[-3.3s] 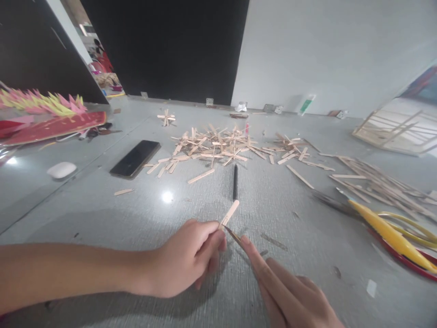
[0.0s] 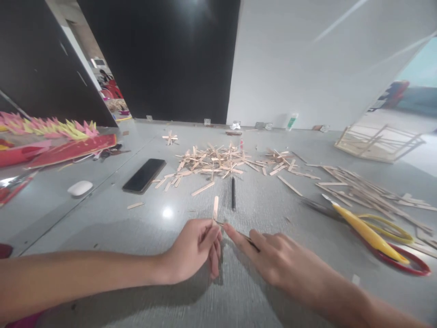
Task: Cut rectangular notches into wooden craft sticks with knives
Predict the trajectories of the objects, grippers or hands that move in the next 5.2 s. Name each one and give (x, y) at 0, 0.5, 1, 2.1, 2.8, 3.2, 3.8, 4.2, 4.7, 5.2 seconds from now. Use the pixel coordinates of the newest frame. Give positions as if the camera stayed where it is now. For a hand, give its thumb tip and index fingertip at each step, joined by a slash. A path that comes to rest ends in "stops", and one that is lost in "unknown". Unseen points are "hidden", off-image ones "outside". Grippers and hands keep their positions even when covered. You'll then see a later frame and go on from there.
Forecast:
wooden craft stick with rectangular marking: (215, 218) (217, 222) (216, 220) (221, 226) (221, 215) (221, 224) (236, 245) (240, 268) (240, 255) (238, 240)
slim yellow utility knife: (248, 240) (248, 242) (250, 236) (252, 251) hidden hidden (214, 211) (223, 241) (241, 230) (241, 216)
left hand: (226, 224)/(218, 250) (227, 227)/(219, 253) (223, 227)/(218, 251) (228, 237)/(218, 255) (226, 222)/(222, 256) (229, 231)/(240, 264) (234, 253)/(224, 286) (242, 283)/(206, 310) (242, 260)/(239, 293) (234, 247)/(230, 270)
right hand: (258, 249)/(229, 228) (262, 249)/(231, 228) (263, 247)/(235, 227) (267, 259)/(233, 232) unknown

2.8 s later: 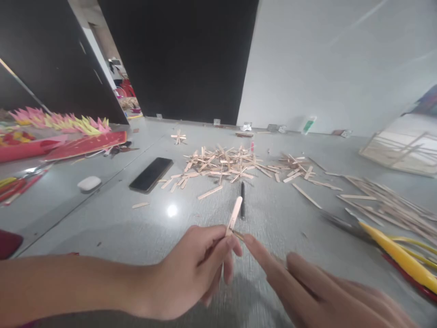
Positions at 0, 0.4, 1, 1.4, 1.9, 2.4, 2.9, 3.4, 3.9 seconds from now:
wooden craft stick with rectangular marking: (231, 226) (232, 240) (250, 267) (255, 297) (254, 278) (250, 258) (245, 229) (235, 219) (232, 231)
slim yellow utility knife: hidden hidden (224, 222) (233, 256) (252, 244) (253, 227) (262, 214) (270, 218) (263, 235)
left hand: (237, 236)/(231, 273) (245, 253)/(253, 289) (248, 279)/(234, 316) (259, 320)/outside (257, 286)/(251, 326) (246, 267)/(239, 291) (240, 237)/(242, 259) (247, 247)/(250, 231) (245, 241)/(229, 228)

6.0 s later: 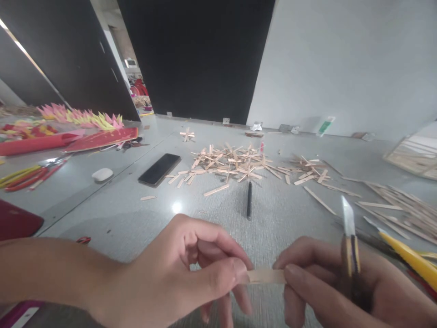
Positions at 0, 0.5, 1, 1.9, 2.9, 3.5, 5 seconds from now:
wooden craft stick with rectangular marking: (258, 277) (258, 276) (254, 262) (244, 253) (241, 255) (241, 245) (236, 257)
slim yellow utility knife: hidden hidden hidden (263, 269) (263, 292) (273, 281) (276, 286)
left hand: (251, 264)/(248, 287) (253, 281)/(248, 280) (241, 265)/(242, 285) (241, 258)/(226, 268) (246, 263)/(236, 259) (243, 243)/(235, 251) (241, 254)/(242, 237)

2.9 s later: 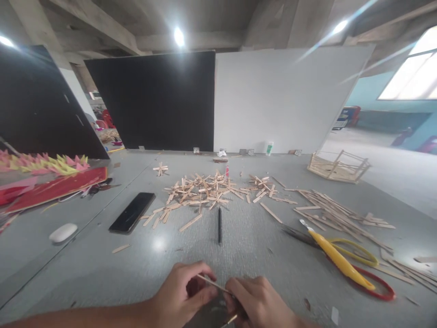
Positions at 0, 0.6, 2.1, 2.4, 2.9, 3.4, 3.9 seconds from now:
wooden craft stick with rectangular marking: (216, 285) (214, 275) (209, 289) (210, 290) (213, 277) (198, 265) (186, 290)
slim yellow utility knife: (238, 316) (240, 302) (242, 306) (241, 308) (241, 294) (244, 298) (244, 301)
left hand: (217, 292)/(212, 291) (213, 273)/(209, 283) (209, 285)/(213, 267) (209, 284)/(212, 273) (207, 274)/(207, 294) (181, 260)/(181, 291) (166, 284)/outside
right hand: (236, 298)/(230, 308) (237, 284)/(218, 269) (232, 287)/(212, 283) (232, 291)/(212, 284) (231, 278)/(218, 273) (233, 280)/(221, 279) (235, 283)/(220, 281)

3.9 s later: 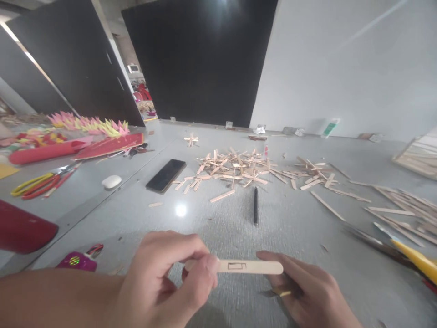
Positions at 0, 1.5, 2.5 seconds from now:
slim yellow utility knife: (290, 292) (288, 291) (312, 230)
left hand: (211, 252)/(197, 297) (207, 251)/(188, 295) (229, 254)/(228, 263)
right hand: (277, 269)/(258, 261) (271, 269)/(257, 264) (333, 233)/(325, 218)

